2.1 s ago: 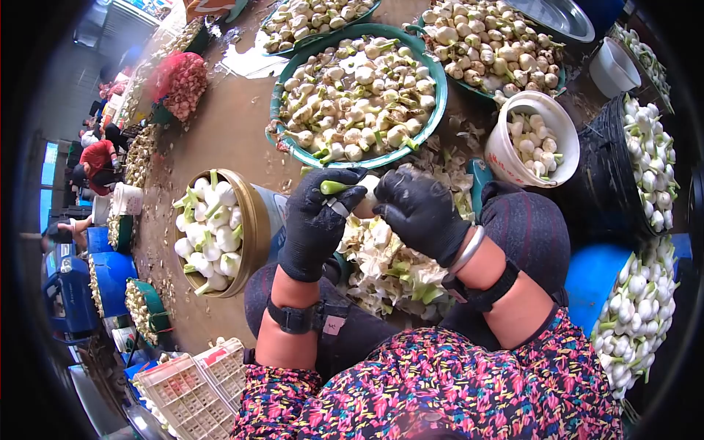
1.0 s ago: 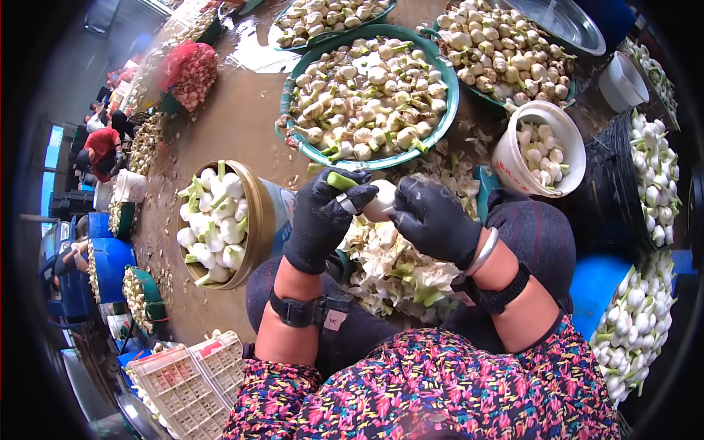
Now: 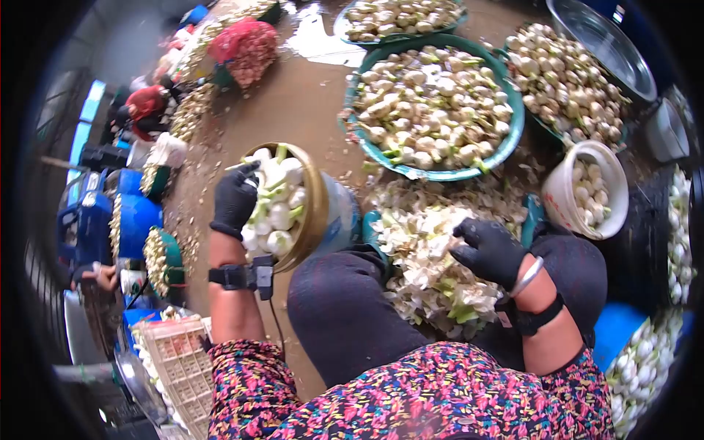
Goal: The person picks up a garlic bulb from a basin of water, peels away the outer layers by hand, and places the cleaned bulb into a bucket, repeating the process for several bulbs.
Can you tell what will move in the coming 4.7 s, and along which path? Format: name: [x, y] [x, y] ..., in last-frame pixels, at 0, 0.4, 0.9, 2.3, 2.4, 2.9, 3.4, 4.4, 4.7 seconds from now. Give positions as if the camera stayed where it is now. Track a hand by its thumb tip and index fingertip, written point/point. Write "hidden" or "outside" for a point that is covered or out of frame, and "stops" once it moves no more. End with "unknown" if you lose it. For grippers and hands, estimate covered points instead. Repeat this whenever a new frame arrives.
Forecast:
garlic bulb with green stem: hidden hidden [423, 133] [477, 212] [474, 225] [480, 224] [454, 194] hidden hidden
left hand: [256, 179]/[262, 167] [428, 161]/[436, 146] [425, 132]/[431, 124] [454, 205]/[464, 194] [452, 205]/[462, 194] [463, 216]/[469, 193] [448, 196]/[448, 179] [314, 155]/[320, 140] [439, 165]/[433, 152]
right hand: [456, 251]/[460, 236] [466, 234]/[471, 227] [480, 216]/[489, 185] [501, 193]/[474, 198] [492, 199]/[465, 213] [492, 199]/[475, 202] [464, 242]/[469, 217] [461, 229]/[453, 216] [471, 220]/[468, 205]

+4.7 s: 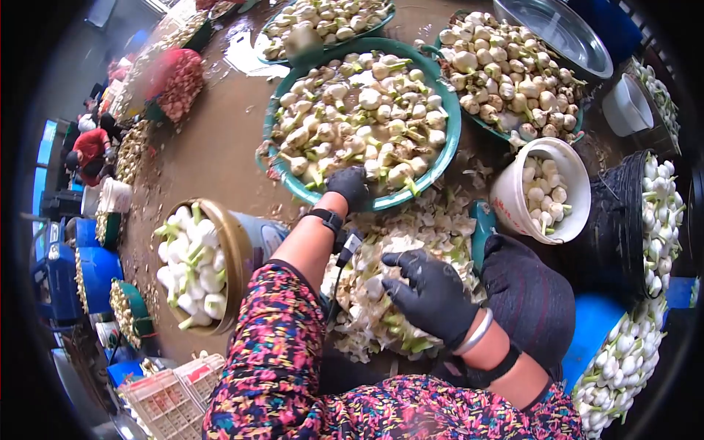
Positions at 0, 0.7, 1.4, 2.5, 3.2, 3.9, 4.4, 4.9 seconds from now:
garlic bulb with green stem: hidden [387, 252] [397, 265] [399, 292] [379, 262] [188, 297] hidden hidden
left hand: [367, 193]/[359, 178] [369, 258]/[372, 244] [375, 270]/[380, 256] [370, 289]/[370, 248] [367, 270]/[374, 245] [188, 291]/[181, 280] [370, 176]/[366, 156] [367, 209]/[370, 188]
right hand: [391, 284]/[389, 262] [375, 287]/[396, 225] [417, 260]/[399, 235] [415, 275]/[386, 282] [392, 292]/[403, 265] [376, 291]/[377, 282] [375, 291]/[381, 273] [389, 266]/[403, 226]

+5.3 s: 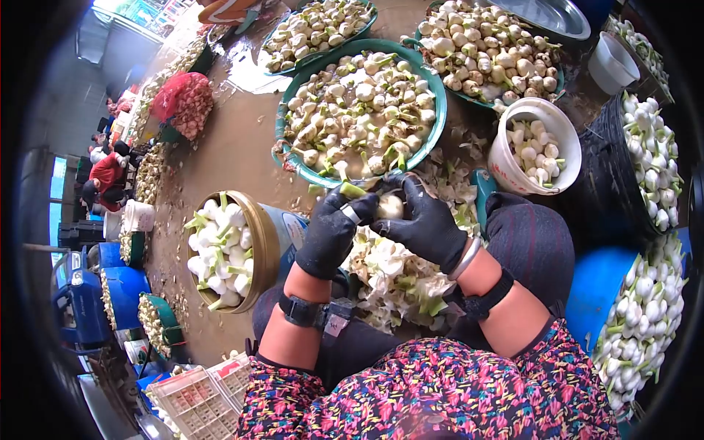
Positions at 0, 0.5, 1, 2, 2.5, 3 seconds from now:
garlic bulb with green stem: [386, 206] [393, 198] [393, 203] [389, 194] [404, 217] [382, 206]
left hand: [374, 213]/[373, 193] [368, 200]/[377, 195] [373, 209]/[377, 201] [356, 210]/[360, 202] [371, 211]/[376, 196] [346, 202]/[354, 184]
right hand: [377, 227]/[385, 183] [392, 209]/[390, 178] [400, 191]/[398, 170] [402, 204]/[395, 193] [414, 184]/[402, 181] [402, 216]/[402, 202]

